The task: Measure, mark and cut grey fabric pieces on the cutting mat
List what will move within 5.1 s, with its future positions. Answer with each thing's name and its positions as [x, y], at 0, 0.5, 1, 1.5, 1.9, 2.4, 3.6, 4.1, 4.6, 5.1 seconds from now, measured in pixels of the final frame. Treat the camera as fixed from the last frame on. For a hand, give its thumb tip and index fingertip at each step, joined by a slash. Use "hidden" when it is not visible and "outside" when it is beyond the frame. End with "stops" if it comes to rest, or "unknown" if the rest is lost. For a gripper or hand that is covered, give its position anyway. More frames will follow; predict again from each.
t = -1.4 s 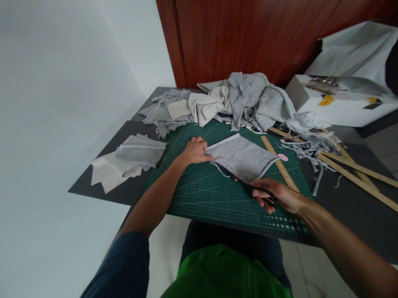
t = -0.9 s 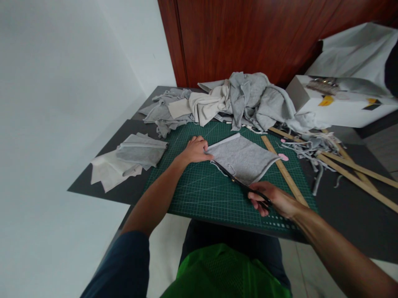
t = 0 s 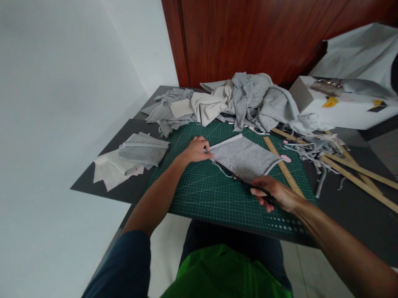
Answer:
black tailor scissors: [246, 183] [244, 181] [243, 180] [241, 179] [238, 176] [234, 174] [230, 171] stops
left hand: [211, 157]/[207, 152] [209, 153]/[208, 152] [207, 151]/[207, 152] [206, 150]/[207, 152] [204, 149]/[208, 152] [204, 151]/[208, 152] [205, 151]/[206, 151] [201, 147]/[206, 151] stops
right hand: [247, 191]/[257, 196] [246, 189]/[257, 194] [245, 187]/[256, 192] [241, 186]/[252, 191] [239, 183]/[249, 188] [237, 182]/[246, 186] [232, 179]/[242, 183] stops

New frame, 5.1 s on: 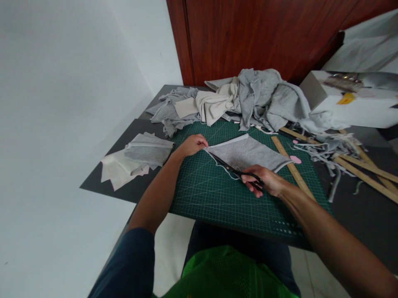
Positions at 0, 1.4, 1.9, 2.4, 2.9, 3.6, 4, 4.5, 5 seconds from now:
black tailor scissors: [236, 171] [232, 168] [232, 169] [253, 152] [258, 147] [263, 133] [260, 138] [263, 139] [254, 145]
grey fabric piece: [248, 153] [248, 153] [249, 153] [244, 158] [254, 152] [260, 146] [251, 148] [246, 149] [245, 156]
left hand: [205, 146]/[208, 148] [204, 145]/[210, 148] [204, 145]/[210, 148] [211, 147]/[210, 150] [229, 160]/[227, 162] [254, 154]/[260, 152] [232, 156]/[235, 146] [218, 156]/[221, 146] [231, 159]/[230, 161]
right hand: [239, 179]/[246, 184] [234, 176]/[243, 180] [235, 178]/[244, 181] [252, 171]/[257, 173] [267, 164]/[265, 158] [266, 151]/[264, 143] [271, 155]/[266, 147] [274, 155]/[269, 149] [269, 158]/[261, 154]

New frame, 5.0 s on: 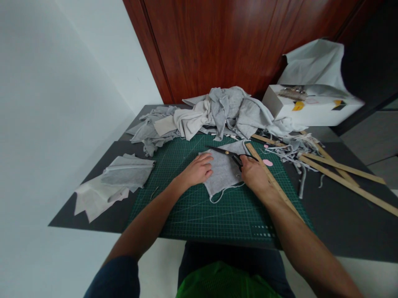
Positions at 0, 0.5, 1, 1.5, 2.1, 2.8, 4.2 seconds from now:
black tailor scissors: [231, 155] [232, 142] [230, 147] [230, 144] [228, 146] [228, 146] [234, 140]
grey fabric piece: [225, 166] [215, 155] [212, 153] [212, 153] [211, 152] [211, 151] [220, 154]
left hand: [212, 172]/[212, 173] [202, 162]/[205, 155] [224, 185]/[230, 176] [222, 176]/[216, 181] [218, 173]/[217, 175] [216, 165]/[215, 166] [215, 169]/[214, 170]
right hand: [246, 165]/[239, 162] [241, 159]/[238, 151] [235, 162]/[234, 157] [235, 160]/[235, 153] [233, 160]/[233, 155] [234, 161]/[233, 156] [242, 154]/[242, 149]

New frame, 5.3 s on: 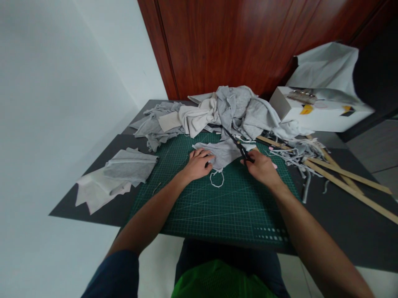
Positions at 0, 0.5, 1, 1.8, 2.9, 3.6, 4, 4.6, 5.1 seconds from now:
black tailor scissors: [239, 145] [224, 153] [219, 148] [220, 149] [219, 148] [234, 176] [242, 203] [233, 196] [231, 195]
left hand: [210, 165]/[216, 159] [216, 172]/[216, 174] [213, 181]/[217, 180] [218, 169]/[213, 167] [217, 172]/[212, 176] [212, 176]/[210, 175] [211, 175]/[209, 172] [210, 176]/[208, 170] [210, 176]/[207, 169]
right hand: [243, 161]/[245, 158] [222, 158]/[225, 157] [221, 160]/[223, 158] [221, 159]/[223, 158] [221, 159]/[223, 158] [239, 186]/[247, 193] [252, 210]/[259, 218] [236, 203]/[243, 211] [234, 206]/[243, 212]

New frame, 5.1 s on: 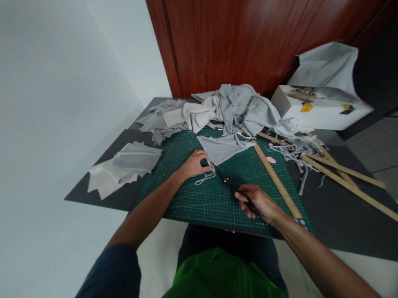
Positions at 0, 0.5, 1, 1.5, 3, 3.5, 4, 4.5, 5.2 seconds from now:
black tailor scissors: [230, 185] [229, 182] [227, 181] [228, 181] [220, 177] [220, 176] [218, 175] [216, 172] [226, 163]
left hand: [211, 169]/[208, 163] [211, 169]/[208, 163] [211, 169]/[208, 163] [208, 157]/[211, 157] [201, 159]/[202, 155] [201, 159]/[202, 156] [202, 159]/[201, 155] [201, 159]/[201, 156] [202, 156]/[206, 152]
right hand: [232, 194]/[241, 200] [230, 192]/[239, 198] [228, 191]/[237, 196] [231, 192]/[241, 197] [221, 184]/[228, 190] [219, 185]/[228, 191] [218, 183]/[227, 189] [217, 180]/[224, 186] [227, 167]/[233, 170]

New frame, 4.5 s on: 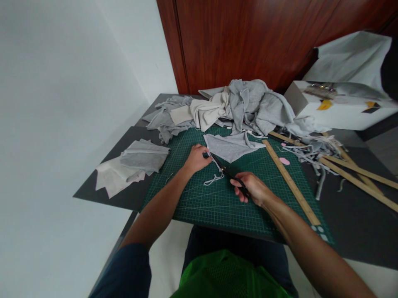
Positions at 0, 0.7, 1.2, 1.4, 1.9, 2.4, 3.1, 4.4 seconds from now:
black tailor scissors: [226, 172] [238, 163] [238, 165] [234, 171] [232, 173] [234, 171] [236, 177] [227, 172]
left hand: [209, 158]/[210, 154] [211, 155]/[214, 151] [206, 153]/[208, 149] [207, 152]/[210, 152] [205, 152]/[208, 152] [206, 155]/[206, 154] [204, 157]/[202, 151] [204, 158]/[202, 151]
right hand: [228, 181]/[235, 187] [238, 168]/[245, 171] [239, 174]/[247, 178] [235, 180]/[245, 186] [227, 183]/[241, 190] [236, 181]/[243, 190] [242, 181]/[246, 192] [229, 180]/[236, 185]

